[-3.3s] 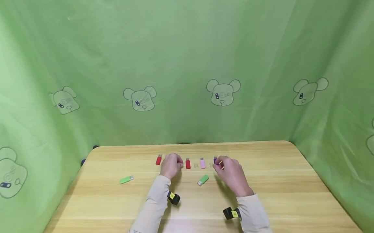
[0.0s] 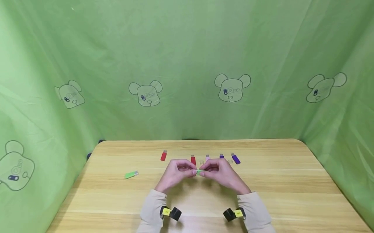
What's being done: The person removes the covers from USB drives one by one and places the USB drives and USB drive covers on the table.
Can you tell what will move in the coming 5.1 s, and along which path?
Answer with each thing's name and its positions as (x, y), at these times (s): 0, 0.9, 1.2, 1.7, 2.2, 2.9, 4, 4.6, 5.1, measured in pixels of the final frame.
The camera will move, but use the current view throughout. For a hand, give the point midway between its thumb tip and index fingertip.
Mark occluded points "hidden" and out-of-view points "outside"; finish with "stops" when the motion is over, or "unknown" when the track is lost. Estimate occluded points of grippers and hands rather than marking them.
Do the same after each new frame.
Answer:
green USB drive: (200, 172) (240, 165) (242, 172) stops
clear USB cover: (196, 172) (176, 161) (190, 166) (229, 178) hidden hidden (234, 176) stops
pink USB drive: (162, 194) (162, 194) (162, 194) (162, 194) (162, 194) hidden (159, 197) (167, 190) (185, 178)
clear USB cover: hidden (157, 200) (157, 200) (157, 200) (157, 200) hidden (156, 200) (162, 190) (179, 178)
left hand: (204, 169) (184, 161) (198, 166) (237, 175) (245, 172) (204, 155) (157, 149) (162, 151) (178, 155)
right hand: (210, 171) (247, 158) (249, 165) (250, 168) (255, 165) (230, 160) (166, 194) (173, 189) (192, 176)

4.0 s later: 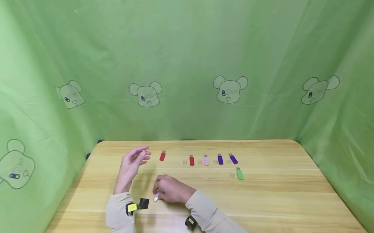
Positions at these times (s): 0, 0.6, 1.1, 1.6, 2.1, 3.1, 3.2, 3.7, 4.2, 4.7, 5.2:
pink USB drive: (158, 195) (166, 189) (184, 177) (192, 169) (193, 168) (193, 168) (193, 168) (193, 169) (208, 165) (220, 159) (223, 171)
clear USB cover: (155, 199) (161, 189) (178, 177) (187, 169) (187, 168) (187, 168) (187, 168) (188, 168) (171, 162) (178, 162) (189, 166)
left hand: (157, 149) (161, 151) (177, 155) (193, 163) (199, 166) (198, 166) (198, 167) (198, 167) (182, 161) (187, 162) (197, 165)
right hand: (165, 193) (172, 188) (190, 175) (200, 168) (200, 167) (200, 168) (200, 168) (201, 169) (215, 165) (226, 156) (231, 166)

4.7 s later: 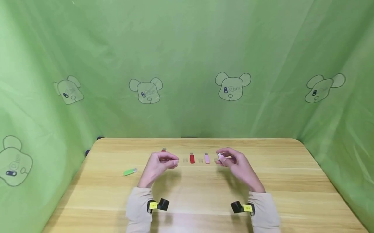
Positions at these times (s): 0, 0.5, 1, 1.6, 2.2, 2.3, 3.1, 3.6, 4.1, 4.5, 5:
pink USB drive: (221, 158) (224, 170) (224, 173) stops
clear USB cover: (179, 161) (189, 164) (197, 170) (212, 175) hidden hidden hidden (217, 175) stops
green USB drive: (130, 172) (130, 172) (130, 172) (130, 172) (130, 172) (130, 172) (130, 172) (130, 172) (128, 172) (126, 175) (140, 168)
left hand: (187, 160) (198, 164) (206, 170) (220, 174) (230, 173) (230, 172) (184, 152) (126, 141) (116, 143) (117, 142) (122, 142)
right hand: (227, 155) (232, 165) (231, 168) (235, 164) (243, 160) (243, 160) (219, 153) (167, 166) (139, 169) (137, 174) (150, 167)

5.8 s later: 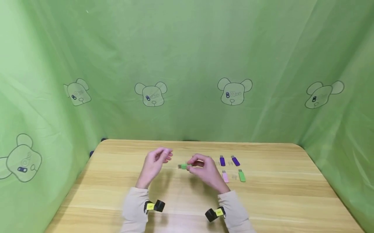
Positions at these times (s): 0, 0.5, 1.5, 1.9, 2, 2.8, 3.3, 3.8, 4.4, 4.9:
green USB drive: (184, 166) (192, 165) (194, 168) (194, 168) (202, 167) (214, 172) (212, 176) stops
clear USB cover: (179, 166) (188, 165) (190, 166) (187, 164) (174, 158) (180, 163) (191, 170) (197, 175) (202, 176) (206, 177)
left hand: (180, 150) (198, 163) (201, 165) (193, 161) (185, 157) (189, 162) (199, 169) (205, 174) (215, 178) (211, 171)
right hand: (196, 166) (205, 163) (203, 167) (205, 167) (211, 165) (221, 165) (220, 170) (219, 170) (225, 165) (223, 164)

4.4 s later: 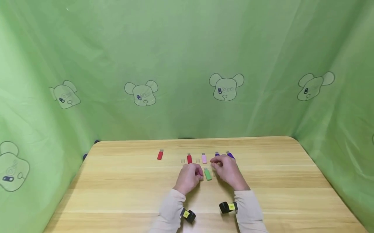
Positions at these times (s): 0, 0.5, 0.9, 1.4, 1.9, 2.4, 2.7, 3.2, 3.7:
red USB drive: (160, 155) (160, 155) (160, 155) (160, 155) (159, 152) (163, 155) (172, 157) (184, 164) (184, 164)
clear USB cover: (161, 150) (161, 150) (161, 150) (161, 150) (160, 152) (159, 154) (169, 155) (181, 162) (181, 162)
left hand: (211, 175) (207, 169) (171, 152) (153, 149) (153, 150) (156, 150) (162, 151) (183, 156) (192, 160)
right hand: (220, 162) (218, 161) (202, 152) (177, 149) (170, 154) (173, 155) (181, 157) (194, 163) (194, 163)

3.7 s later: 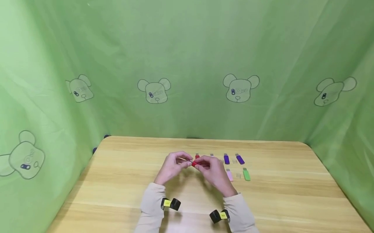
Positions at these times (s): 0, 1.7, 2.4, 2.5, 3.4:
red USB drive: (195, 164) (200, 166) (208, 170) (206, 172) (201, 176)
clear USB cover: (191, 162) hidden (185, 159) (186, 161) (189, 170)
right hand: (203, 164) (209, 167) (215, 163) (213, 165) (208, 170)

